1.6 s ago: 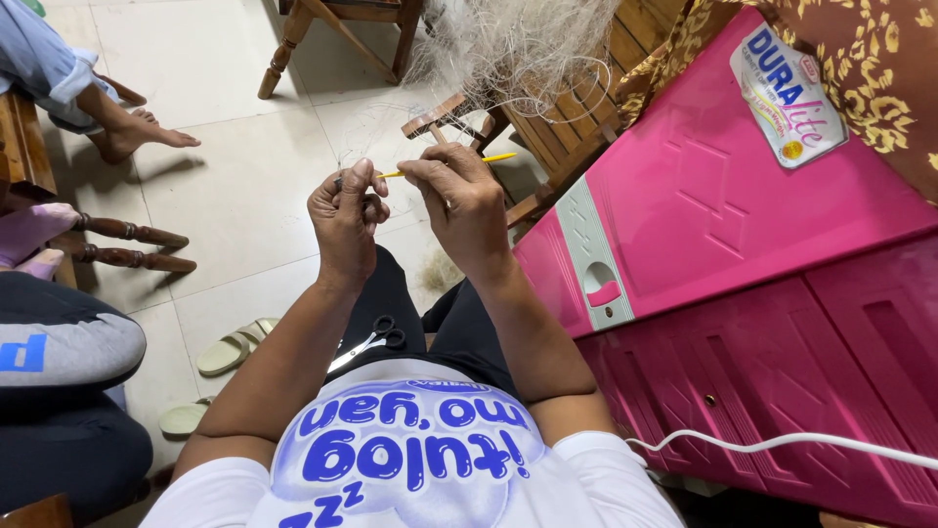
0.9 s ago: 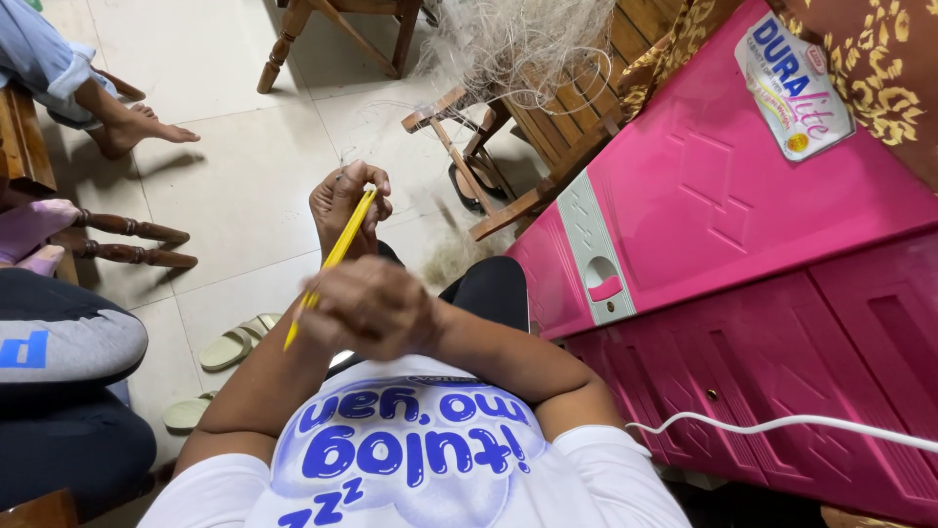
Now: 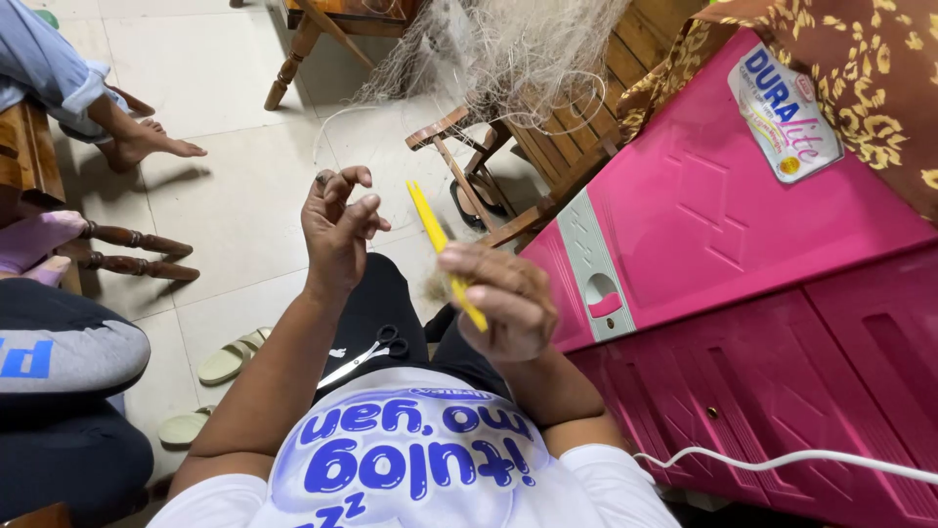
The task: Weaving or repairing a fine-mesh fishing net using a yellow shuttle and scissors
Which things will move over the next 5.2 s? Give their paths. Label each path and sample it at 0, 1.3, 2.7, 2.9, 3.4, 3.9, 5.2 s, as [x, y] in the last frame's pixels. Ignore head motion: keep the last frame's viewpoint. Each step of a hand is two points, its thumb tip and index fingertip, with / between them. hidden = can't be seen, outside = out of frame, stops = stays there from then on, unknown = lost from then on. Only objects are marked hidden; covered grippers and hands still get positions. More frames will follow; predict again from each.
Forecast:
yellow netting shuttle: [444, 252] [435, 214] [423, 213] [416, 219] [436, 205] [440, 199] [483, 220]
fine-mesh fishing net: [498, 59] [513, 62] [525, 63] [526, 64] [522, 60] [524, 60] [531, 75]
left hand: [371, 197]/[333, 202] [381, 206]/[358, 203] [369, 192]/[379, 207] [374, 189]/[379, 204] [376, 181]/[375, 189] [374, 184]/[371, 194] [400, 180]/[397, 193]
right hand: [451, 308]/[458, 296] [419, 196]/[417, 191] [416, 218]/[409, 200] [416, 225]/[419, 217] [434, 216]/[437, 208] [440, 210]/[441, 204] [493, 213]/[480, 206]

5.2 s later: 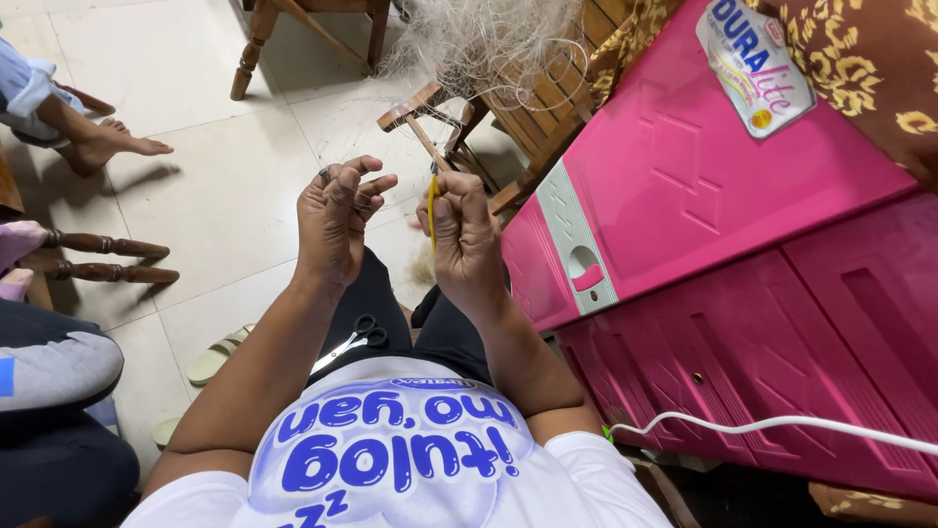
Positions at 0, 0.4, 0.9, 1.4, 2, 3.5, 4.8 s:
yellow netting shuttle: [432, 208] [392, 243] [417, 205] [451, 212] [451, 204] stops
fine-mesh fishing net: [481, 44] [482, 45] [481, 52] [488, 56] [511, 66] [522, 68] [522, 62]
left hand: [351, 169]/[351, 183] [345, 159]/[346, 182] [352, 161]/[354, 185] [365, 154]/[365, 180] [389, 157]/[387, 190] [401, 140]/[401, 179] [432, 162]/[433, 197]
right hand: [442, 199]/[429, 193] [400, 248]/[383, 230] [421, 211]/[416, 194] [433, 207]/[424, 200] [443, 201]/[441, 191] [441, 198]/[443, 191] [409, 200]/[401, 177]

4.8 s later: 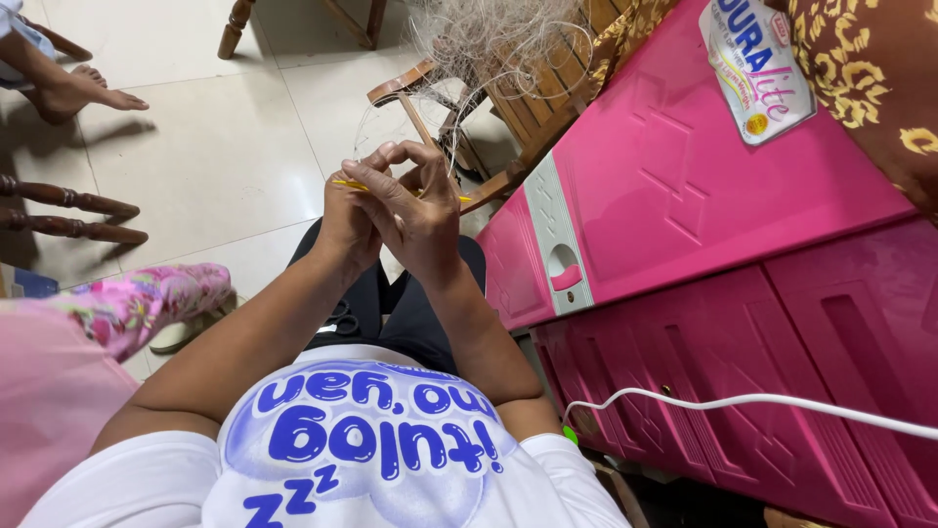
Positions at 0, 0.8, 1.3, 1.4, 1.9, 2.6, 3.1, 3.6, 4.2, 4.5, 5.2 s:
yellow netting shuttle: [396, 191] [364, 281] [299, 288] [299, 289] [409, 236] [368, 234] [364, 267] [319, 281] [277, 230] [280, 248] [281, 240]
fine-mesh fishing net: [498, 44] [485, 30] [468, 19] [464, 22] [433, 6] [439, 2] outside outside outside outside outside
left hand: [393, 146]/[392, 184] [328, 156]/[340, 179] [344, 147]/[294, 180] [335, 139]/[285, 172] [275, 146]/[251, 168] [304, 142]/[258, 169] [281, 140]/[264, 160] [272, 154]/[265, 142] [276, 155]/[281, 149] [294, 157]/[270, 150] [291, 152]/[265, 149]
right hand: [355, 186]/[345, 159] [358, 322]/[343, 315] [267, 367]/[259, 366] [268, 367]/[262, 366] [421, 225]/[422, 223] [320, 209]/[315, 204] [343, 222]/[319, 217] [318, 253]/[325, 259] [271, 262]/[258, 261] [268, 262]/[251, 255] [278, 261]/[259, 256]

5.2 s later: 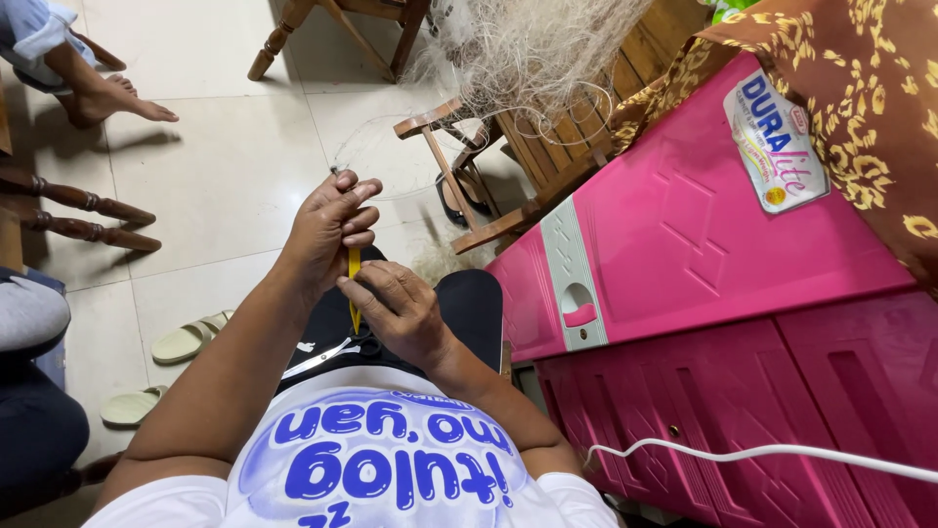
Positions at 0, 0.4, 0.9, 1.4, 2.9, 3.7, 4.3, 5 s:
yellow netting shuttle: [355, 267] [346, 262] [343, 260] [334, 254] [363, 268] [364, 269] [366, 269] [377, 271]
black-handled scissors: [336, 351] [334, 350] [335, 349] [399, 326] [403, 238] [400, 236] [399, 237] [501, 208]
left hand: [367, 187]/[344, 183] [369, 200]/[337, 176] [370, 212]/[335, 181] [353, 217]/[315, 182] [378, 243]/[346, 201] [379, 245]/[346, 201] [378, 245]/[347, 201] [372, 187]/[372, 203]
right hand: [356, 287]/[341, 282] [359, 314]/[356, 310] [361, 341]/[361, 332] [401, 336]/[406, 320] [416, 270]/[398, 268] [407, 270]/[401, 273] [401, 271]/[400, 275] [467, 243]/[449, 241]

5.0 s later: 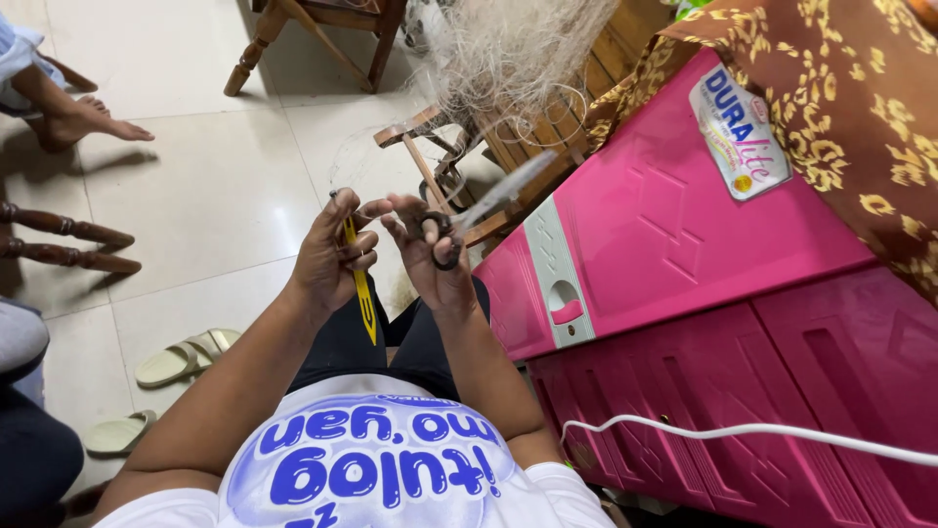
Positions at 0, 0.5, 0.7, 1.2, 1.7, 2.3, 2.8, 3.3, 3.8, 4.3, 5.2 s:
yellow netting shuttle: [359, 279] [366, 254] [354, 256] [347, 256] [343, 256] [349, 264] [345, 261] [348, 260] [339, 253] stops
black-handled scissors: [478, 210] [501, 220] [504, 217] [512, 213] [508, 217] [497, 215] [452, 232] [503, 238] [469, 233] [451, 232] [443, 231]
fine-mesh fishing net: [504, 65] [515, 69] [505, 69] [499, 66] [496, 74] [493, 66] [489, 71] [489, 75] stops
left hand: [349, 195]/[351, 211] [367, 161]/[379, 163] [351, 164]/[360, 170] [329, 166]/[337, 167] [310, 171]/[321, 183] [311, 180]/[322, 194] [306, 178]/[313, 191] [310, 172]/[318, 183] [300, 169]/[308, 177] [300, 173]/[309, 178] [365, 187]/[318, 178]
right hand: [447, 246]/[429, 245] [471, 242]/[451, 247] [480, 237]/[459, 241] [486, 234]/[466, 236] [480, 235]/[462, 238] [463, 232]/[452, 235] [442, 262]/[461, 264] [454, 267]/[463, 264] [434, 251]/[432, 246] [424, 256]/[424, 247] [414, 254]/[416, 243]

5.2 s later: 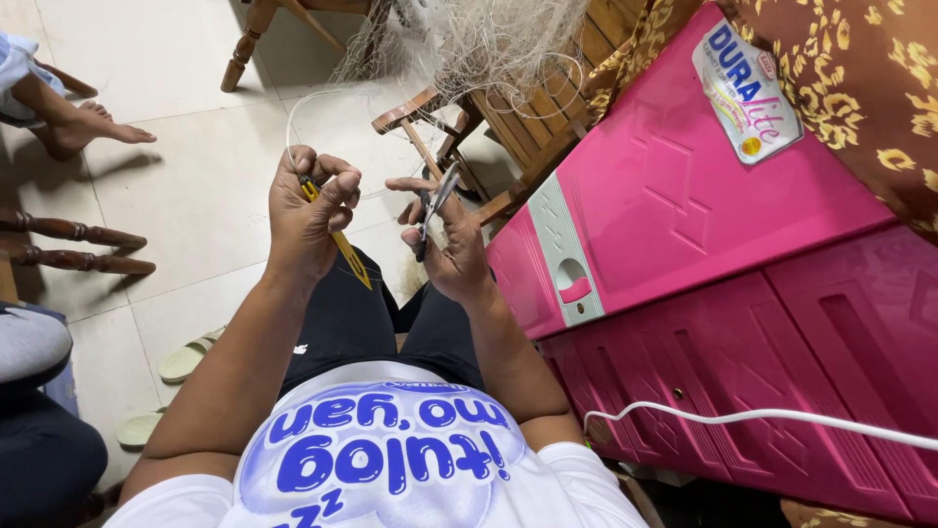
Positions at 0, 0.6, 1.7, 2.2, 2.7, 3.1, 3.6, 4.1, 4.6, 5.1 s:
black-handled scissors: [432, 211] [409, 238] [396, 241] [399, 243] [409, 213] [408, 207] [409, 207] [410, 208] [409, 215] [374, 328]
fine-mesh fishing net: [472, 50] [467, 38] [469, 46] [468, 32] [478, 23] [475, 22] [474, 23] [472, 25] [468, 24] [464, 28]
left hand: [355, 172]/[307, 166] [340, 158]/[298, 163] [351, 168]/[306, 170] [351, 169]/[306, 171] [285, 155]/[310, 181] [294, 160]/[314, 177] [299, 163]/[318, 179] [297, 162]/[314, 178] [289, 158]/[306, 176] [283, 149]/[300, 165]
right hand: [404, 237]/[407, 226] [428, 284]/[415, 298] [409, 284]/[413, 307] [406, 283]/[418, 303] [427, 260]/[447, 254] [428, 255]/[450, 250] [425, 253]/[445, 252] [426, 252]/[447, 252] [432, 254]/[452, 258] [406, 326]/[414, 311]

